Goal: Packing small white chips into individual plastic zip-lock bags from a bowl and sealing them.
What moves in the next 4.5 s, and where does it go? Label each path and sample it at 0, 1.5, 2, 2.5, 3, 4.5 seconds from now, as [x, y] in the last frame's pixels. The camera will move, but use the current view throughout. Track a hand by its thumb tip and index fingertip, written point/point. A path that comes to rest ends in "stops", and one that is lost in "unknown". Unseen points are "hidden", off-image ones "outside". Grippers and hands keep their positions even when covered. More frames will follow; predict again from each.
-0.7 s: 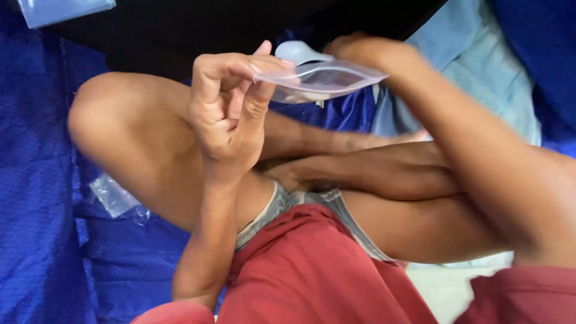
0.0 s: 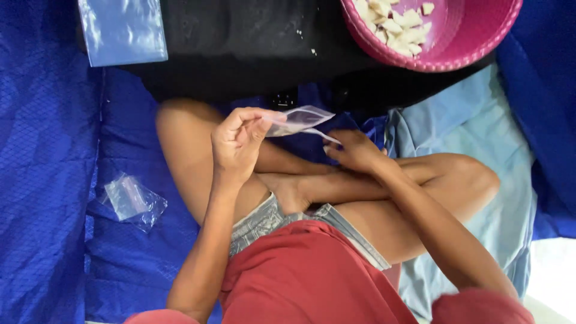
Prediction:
clear zip-lock bag: [295, 121] [321, 103] [333, 88] [350, 61] [370, 60] [329, 15]
white plastic spoon: [320, 135] [470, 6] outside [440, 21] [430, 21] outside
spoonful of white chips: hidden hidden hidden [414, 16] [391, 28] [303, 44]
left hand: [270, 121]/[274, 119] [358, 129]/[347, 47] [367, 130]/[361, 9] [386, 85]/outside [398, 85]/outside [301, 45]/outside
right hand: [329, 152]/[327, 145] outside/[491, 29] outside [459, 20]/[450, 22] [479, 12]/[469, 16] outside/[416, 21]

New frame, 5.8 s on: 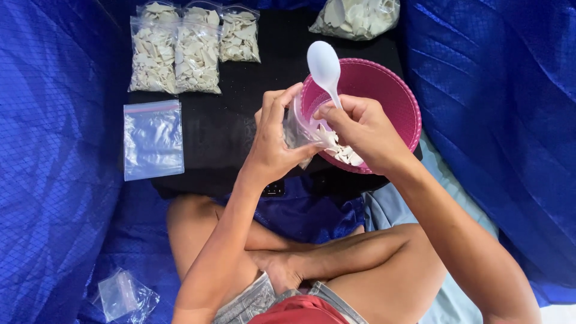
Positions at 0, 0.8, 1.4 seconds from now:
white plastic spoon: [329, 81] [334, 97] [329, 107]
left hand: [332, 150]/[301, 81] [332, 152]/[289, 78] [334, 153]/[301, 83]
right hand: [320, 112]/[317, 120] [317, 130]/[320, 130] [319, 135]/[320, 137]

